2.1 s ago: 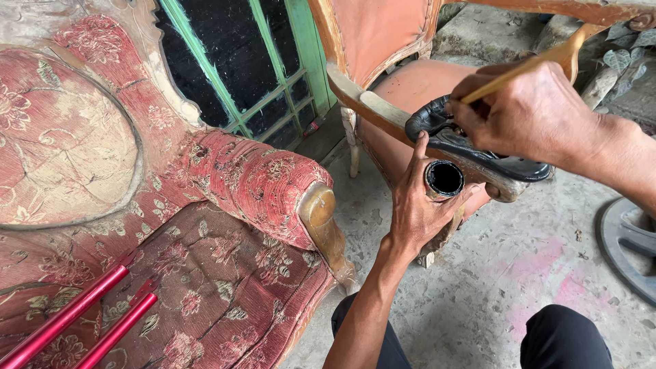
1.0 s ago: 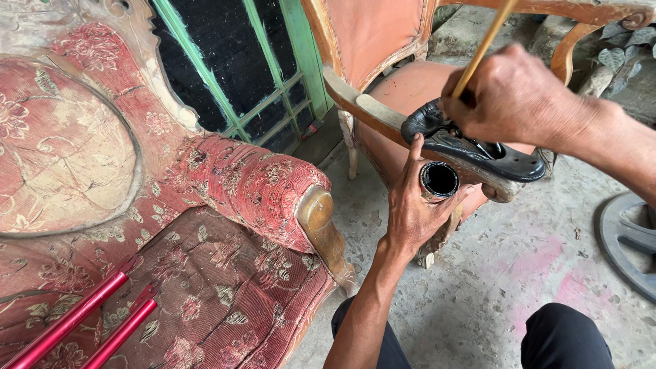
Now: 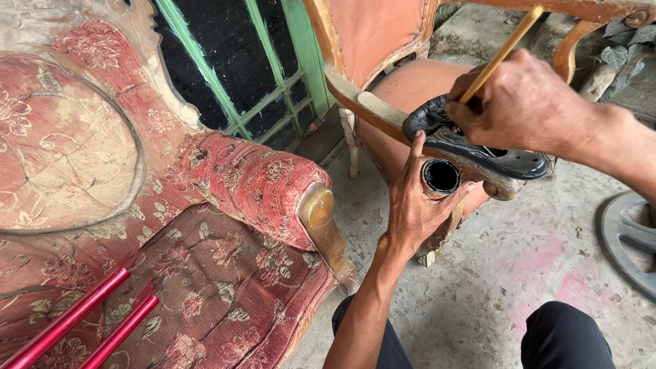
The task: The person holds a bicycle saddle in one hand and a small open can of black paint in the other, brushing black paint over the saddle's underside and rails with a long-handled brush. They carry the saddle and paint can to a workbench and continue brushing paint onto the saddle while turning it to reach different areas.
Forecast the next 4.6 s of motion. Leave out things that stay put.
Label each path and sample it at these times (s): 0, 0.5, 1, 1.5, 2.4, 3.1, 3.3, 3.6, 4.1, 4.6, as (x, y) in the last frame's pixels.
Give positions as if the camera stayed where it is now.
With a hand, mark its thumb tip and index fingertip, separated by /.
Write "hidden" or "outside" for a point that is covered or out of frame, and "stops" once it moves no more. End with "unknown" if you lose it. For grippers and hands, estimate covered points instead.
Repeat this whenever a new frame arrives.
small can of black paint: (440, 177) (439, 180) (439, 179) (433, 180) (418, 172) (428, 186) (446, 175) (452, 139) (437, 45) (459, 20)
long wooden-handled paintbrush: (490, 68) (487, 60) (531, 61) (583, 38) (570, 46) outside outside outside outside outside
left hand: (473, 187)/(431, 140) (473, 188)/(438, 156) (471, 188)/(416, 131) (468, 187)/(433, 161) (456, 168)/(405, 141) (490, 182)/(419, 158) (512, 170)/(436, 148) (511, 125)/(432, 116) (495, 36)/(410, 17) outside/(415, 12)
right hand: (458, 103)/(465, 103) (452, 95)/(461, 98) (464, 104)/(467, 96) (533, 40)/(532, 44) (540, 51)/(539, 62) outside outside (654, 3)/(636, 22) outside outside

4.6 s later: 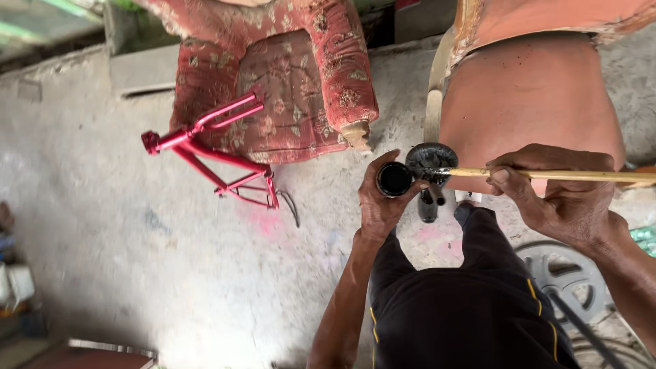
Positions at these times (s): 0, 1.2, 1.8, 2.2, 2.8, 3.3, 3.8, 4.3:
small can of black paint: (394, 179) (435, 183) (434, 180) (414, 186) (388, 232) stops
long wooden-handled paintbrush: (548, 174) (587, 147) (584, 140) (567, 120) (503, 150) (483, 155) (478, 156) (474, 156)
left hand: (426, 186)/(395, 154) (469, 183)/(425, 161) (468, 180)/(426, 156) (451, 181)/(408, 162) (421, 220)/(384, 210) stops
right hand: (499, 165)/(498, 165) (494, 177)/(499, 168) (494, 169)/(494, 160) (509, 136)/(502, 137) (465, 160)/(463, 162) (447, 165)/(445, 166) (447, 168)/(445, 167) (444, 171)/(442, 170)

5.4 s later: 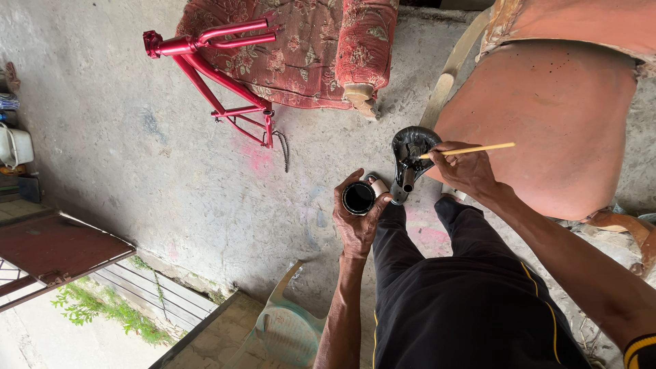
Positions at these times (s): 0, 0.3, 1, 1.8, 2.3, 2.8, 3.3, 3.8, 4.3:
long wooden-handled paintbrush: (461, 151) (454, 156) (440, 144) (444, 135) (444, 136) (449, 135) (471, 142) (467, 147) (456, 149)
right hand: (428, 157)/(432, 158) (426, 162)/(427, 160) (415, 151)/(419, 151) (415, 145)/(421, 150) (417, 143)/(425, 152) (420, 147)/(424, 152) (441, 147)/(446, 151) (439, 152)/(444, 155) (425, 147)/(428, 147)

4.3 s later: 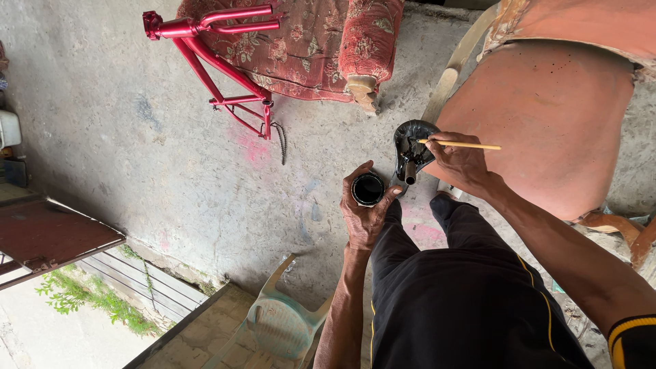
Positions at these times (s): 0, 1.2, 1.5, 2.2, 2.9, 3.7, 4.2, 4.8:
small can of black paint: (368, 190) (370, 190) (369, 189) (372, 184) (365, 181) (351, 190) (338, 198) (337, 188)
long wooden-handled paintbrush: (456, 145) (462, 150) (471, 147) (522, 133) (480, 216) (484, 171) (448, 139) (450, 144)
left hand: (400, 191)/(370, 168) (402, 191)/(372, 169) (401, 191)/(371, 168) (404, 184)/(373, 161) (393, 190)/(370, 159) (377, 202)/(357, 168) (366, 209)/(347, 176) (359, 198)/(343, 169)
right hand: (425, 142)/(428, 142) (430, 151)/(432, 149) (438, 148)/(437, 145) (466, 128)/(465, 127) (447, 202)/(448, 199) (465, 163)/(469, 162) (427, 139)/(436, 154) (432, 142)/(435, 154)

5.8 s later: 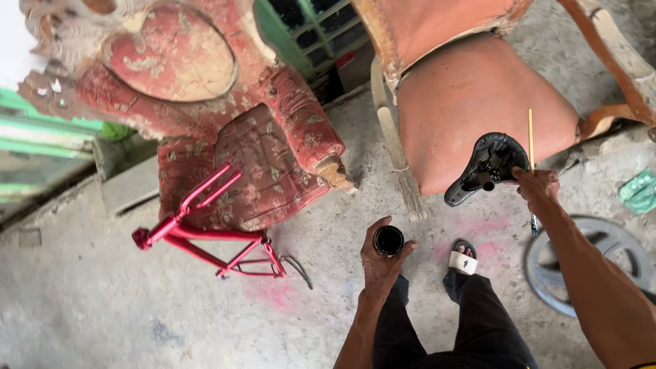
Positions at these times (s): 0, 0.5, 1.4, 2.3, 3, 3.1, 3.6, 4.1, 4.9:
black bicycle saddle: (489, 167) (455, 160) (167, 345) outside outside outside outside outside outside
small can of black paint: (387, 241) (380, 232) outside outside outside outside outside outside outside
long wooden-handled paintbrush: (532, 172) (507, 153) (202, 270) (49, 334) outside outside outside outside outside
left hand: (417, 245)/(389, 220) (410, 233)/(380, 209) outside outside outside outside outside outside outside
right hand: (505, 160)/(510, 176) (477, 149)/(479, 163) (193, 291)/(205, 293) (51, 352)/(57, 348) outside outside outside outside outside

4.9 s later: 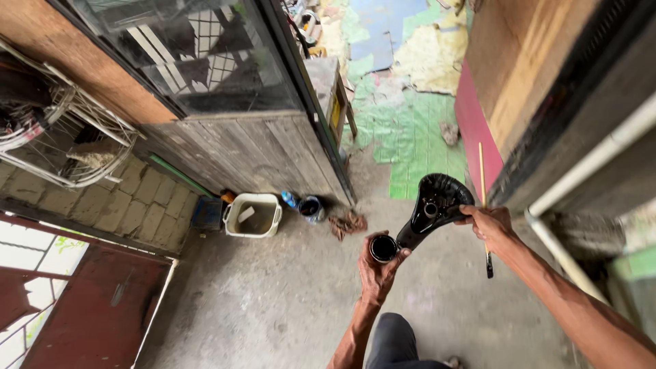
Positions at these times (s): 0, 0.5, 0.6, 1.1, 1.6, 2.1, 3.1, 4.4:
black bicycle saddle: (436, 208) (420, 119) (410, 104) (362, 71) (332, 63) (320, 71) (314, 64) (314, 64)
small can of black paint: (383, 248) (380, 152) (375, 139) (346, 102) (328, 88) (326, 88) (327, 93) (333, 86)
long wooden-handled paintbrush: (485, 209) (463, 123) (452, 108) (389, 60) (346, 48) (321, 61) (351, 66) (352, 45)
left hand: (409, 251)/(385, 233) (400, 150)/(380, 142) (395, 136)/(375, 129) (361, 93)/(343, 96) (339, 77)/(323, 84) (337, 80)/(318, 85) (335, 83)/(318, 93) (341, 80)/(321, 84)
right hand: (462, 207)/(463, 215) (446, 129)/(450, 134) (436, 113)/(441, 116) (373, 67)/(377, 72) (336, 57)/(343, 60) (317, 71)/(328, 69) (326, 56)/(332, 71) (339, 63)/(335, 63)

